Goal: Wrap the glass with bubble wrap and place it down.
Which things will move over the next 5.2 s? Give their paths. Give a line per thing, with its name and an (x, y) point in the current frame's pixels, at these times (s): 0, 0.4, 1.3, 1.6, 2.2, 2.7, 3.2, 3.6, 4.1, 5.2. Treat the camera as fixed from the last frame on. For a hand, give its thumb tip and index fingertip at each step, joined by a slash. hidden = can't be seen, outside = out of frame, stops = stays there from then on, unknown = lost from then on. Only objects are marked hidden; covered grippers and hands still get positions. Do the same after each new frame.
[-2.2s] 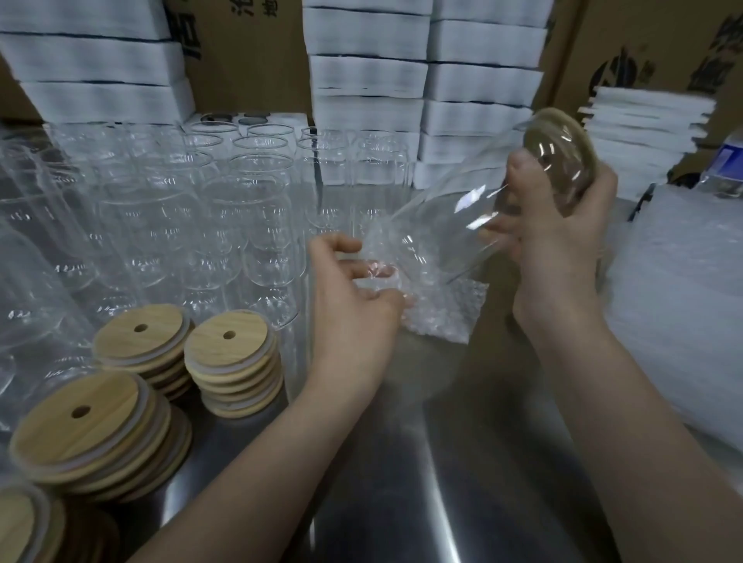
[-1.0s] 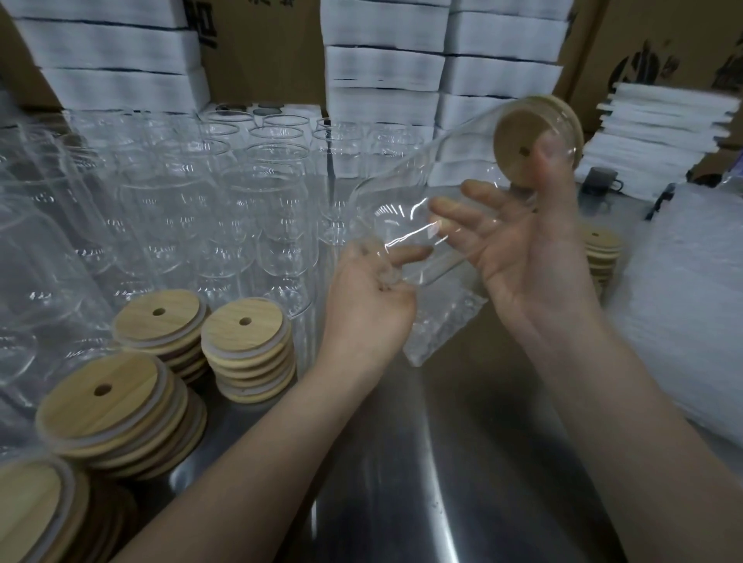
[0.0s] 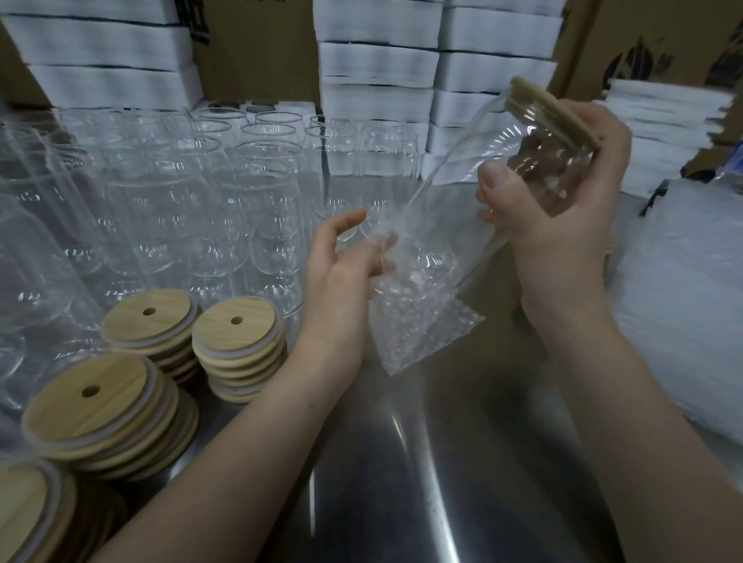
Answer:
clear glass with wooden lid: (488, 192) (488, 195) (436, 207) (465, 197) (425, 224) (417, 245) (408, 248) (406, 251) (402, 254) (409, 258)
bubble wrap bag: (418, 302) (424, 285) (413, 249) (439, 224) (423, 247) (417, 240) (409, 236) (406, 242) (402, 241) (409, 247)
left hand: (388, 247)/(379, 212) (448, 277)/(418, 186) (471, 282)/(350, 158) (456, 291)/(396, 216) (449, 281)/(402, 218) (429, 287)/(398, 213) (406, 237)/(392, 226) (400, 234)/(387, 208) (377, 332)/(355, 248) (363, 187)/(361, 181)
right hand: (480, 158)/(547, 114) (497, 152)/(566, 120) (412, 212)/(478, 138) (470, 167)/(535, 120) (403, 222)/(444, 160) (461, 176)/(469, 152) (459, 216)/(453, 170) (466, 200)/(456, 189) (473, 198)/(462, 190) (463, 182)/(462, 174)

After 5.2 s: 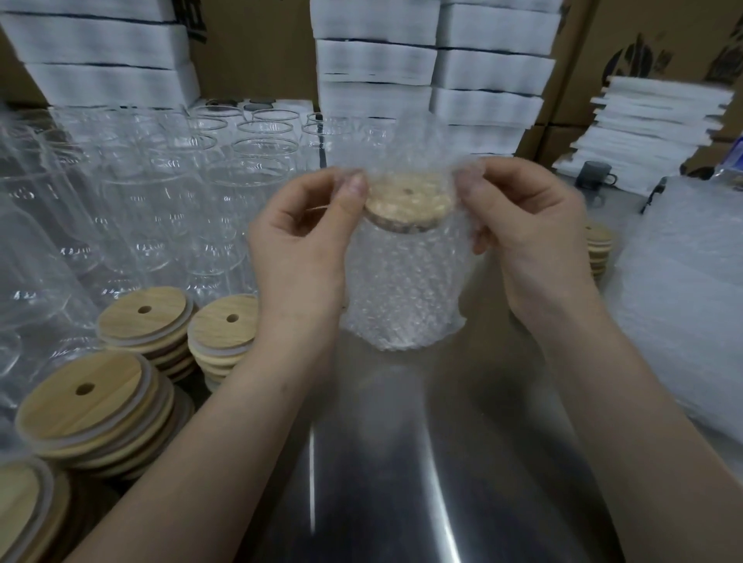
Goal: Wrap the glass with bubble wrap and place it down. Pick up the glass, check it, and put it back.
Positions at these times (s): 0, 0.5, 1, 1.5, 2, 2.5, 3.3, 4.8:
clear glass with wooden lid: (405, 255) (406, 258) (412, 247) (459, 243) (478, 163) (440, 157) (440, 165) (443, 160)
bubble wrap bag: (405, 244) (404, 255) (412, 251) (456, 245) (469, 170) (436, 161) (437, 170) (444, 153)
clear glass: (375, 164) (375, 164) (375, 164) (375, 164) (375, 164) (375, 164) (375, 164) (388, 215)
left hand: (359, 183)/(356, 177) (347, 225)/(368, 212) (395, 250)/(401, 195) (439, 299)/(463, 253) (425, 306)/(445, 311) (426, 298)/(445, 306) (427, 299)/(442, 294) (422, 267)/(348, 196)
right hand: (459, 179)/(459, 170) (475, 203)/(469, 194) (412, 184)/(428, 183) (440, 189)/(488, 175) (467, 124)/(527, 120) (413, 124)/(469, 113) (412, 142)/(475, 124) (411, 198)/(416, 189)

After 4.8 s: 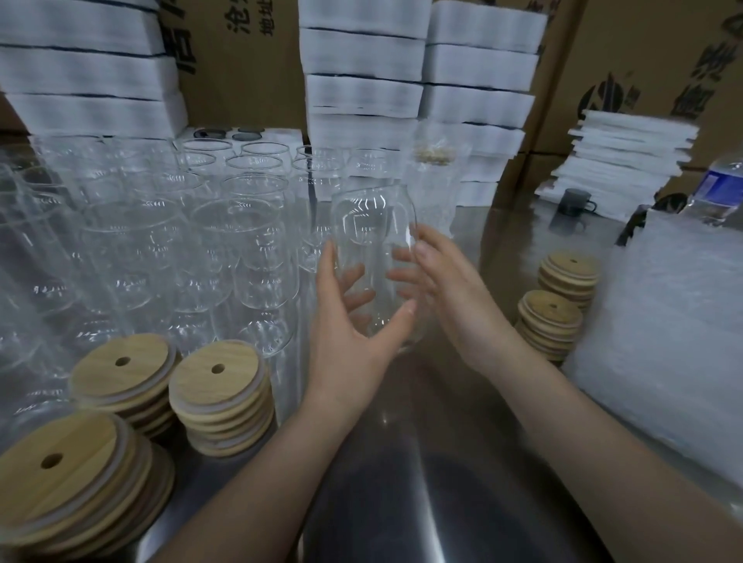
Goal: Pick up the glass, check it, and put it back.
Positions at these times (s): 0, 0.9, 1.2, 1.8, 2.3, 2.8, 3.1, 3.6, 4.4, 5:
clear glass: (378, 265) (400, 275) (401, 280) (397, 280) (386, 283) (413, 269) (412, 275) (409, 277) (395, 288) (405, 277)
left hand: (414, 309)/(337, 236) (417, 296)/(361, 240) (427, 319)/(357, 243) (405, 304)/(360, 243) (404, 293)/(363, 252) (397, 266)/(378, 243) (436, 287)/(386, 251) (419, 297)/(385, 262) (423, 282)/(374, 243) (399, 263)/(402, 256)
right hand: (401, 240)/(405, 227) (411, 253)/(407, 247) (431, 235)/(415, 247) (429, 233)/(396, 240) (429, 230)/(372, 259) (454, 231)/(396, 250) (448, 230)/(403, 253) (449, 231)/(399, 241) (438, 241)/(390, 249) (431, 242)/(391, 249)

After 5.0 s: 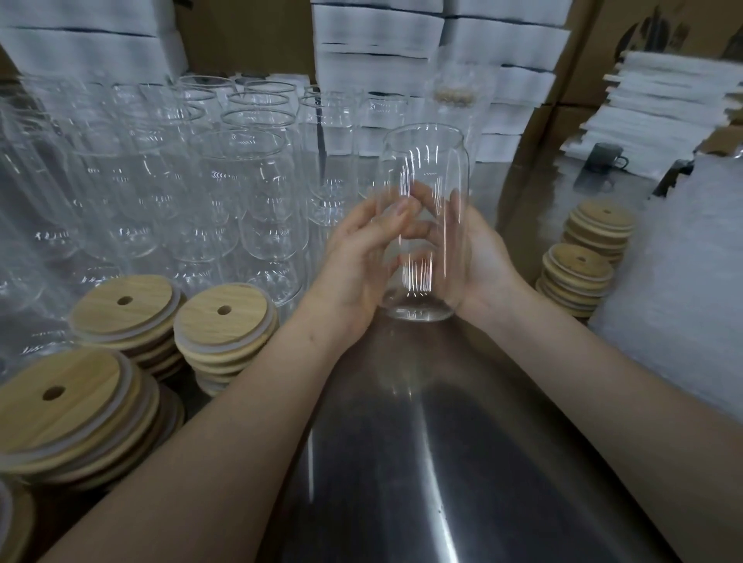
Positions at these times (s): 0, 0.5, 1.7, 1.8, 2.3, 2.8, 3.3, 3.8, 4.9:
clear glass: (424, 222) (423, 225) (402, 212) (400, 209) (387, 204) (400, 208) (390, 208) (383, 231) (381, 213)
left hand: (419, 203)/(420, 201) (416, 192)/(400, 181) (420, 253)/(388, 168) (421, 251)/(381, 164) (432, 206)/(368, 189) (380, 186)/(392, 192) (353, 205)/(382, 203) (314, 197)/(390, 203) (365, 179)/(409, 204)
right hand: (451, 188)/(408, 195) (468, 170)/(426, 171) (433, 185)/(426, 173) (418, 198)/(420, 163) (457, 178)/(432, 165) (413, 200)/(427, 163) (369, 238)/(412, 146) (381, 218)/(374, 203) (396, 237)/(415, 169)

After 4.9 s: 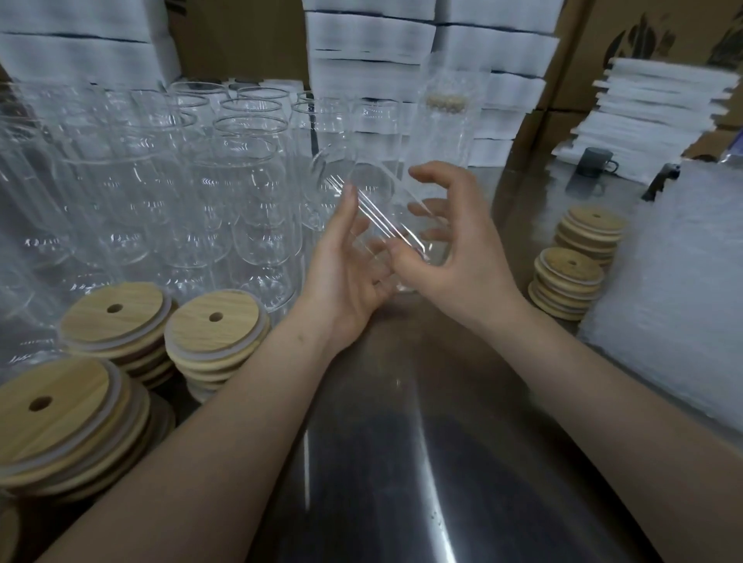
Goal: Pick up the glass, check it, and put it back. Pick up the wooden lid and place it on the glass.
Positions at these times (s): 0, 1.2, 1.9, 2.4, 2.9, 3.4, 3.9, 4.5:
clear glass: (374, 218) (383, 236) (383, 234) (394, 229) (396, 211) (384, 214) (369, 211) (364, 207)
round wooden lid: (571, 265) (571, 265) (571, 265) (571, 265) (559, 278) (560, 275) (448, 243) (437, 241)
left hand: (357, 184)/(402, 209) (334, 192)/(409, 235) (338, 196)/(415, 225) (381, 192)/(387, 213) (432, 228)/(356, 181) (421, 227)/(343, 186) (409, 236)/(331, 201) (415, 236)/(321, 187)
right hand: (388, 241)/(406, 174) (404, 269)/(381, 190) (408, 201)/(396, 182) (506, 172)/(486, 170) (524, 259)/(535, 246) (535, 264)/(529, 252) (464, 238)/(450, 218) (434, 218)/(425, 207)

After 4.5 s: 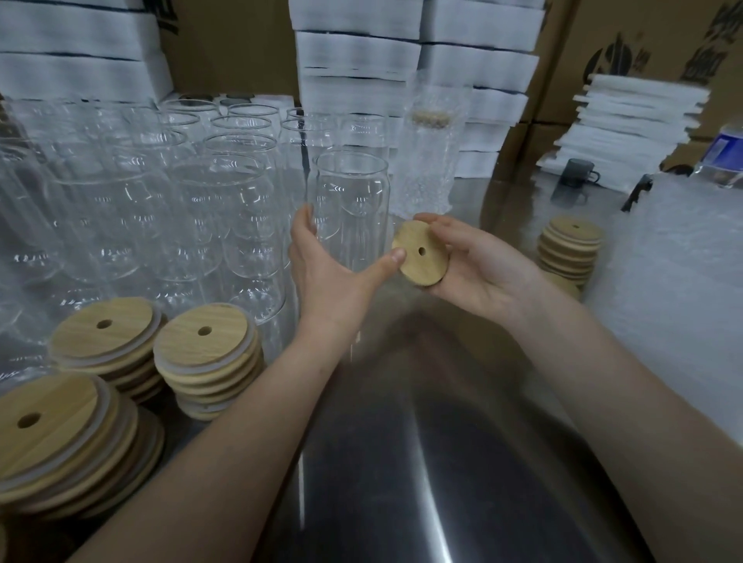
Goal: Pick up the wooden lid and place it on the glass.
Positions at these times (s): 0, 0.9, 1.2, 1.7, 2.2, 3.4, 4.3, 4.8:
clear glass: (351, 221) (351, 222) (349, 222) (349, 222) (351, 223) (351, 222) (398, 227) (396, 230)
round wooden lid: (420, 253) (429, 232) (434, 220) (430, 214) (433, 233) (440, 226) (447, 190) (440, 190)
left hand: (401, 248)/(309, 202) (383, 235)/(311, 207) (382, 234)/(312, 206) (383, 233)/(311, 207) (387, 234)/(312, 207) (387, 236)/(317, 208) (395, 277)/(362, 183) (396, 279)/(368, 182)
right hand: (419, 230)/(410, 220) (427, 214)/(408, 196) (416, 253)/(411, 187) (443, 188)/(412, 200) (439, 193)/(418, 224) (423, 224)/(422, 212) (441, 199)/(437, 148) (439, 199)/(430, 151)

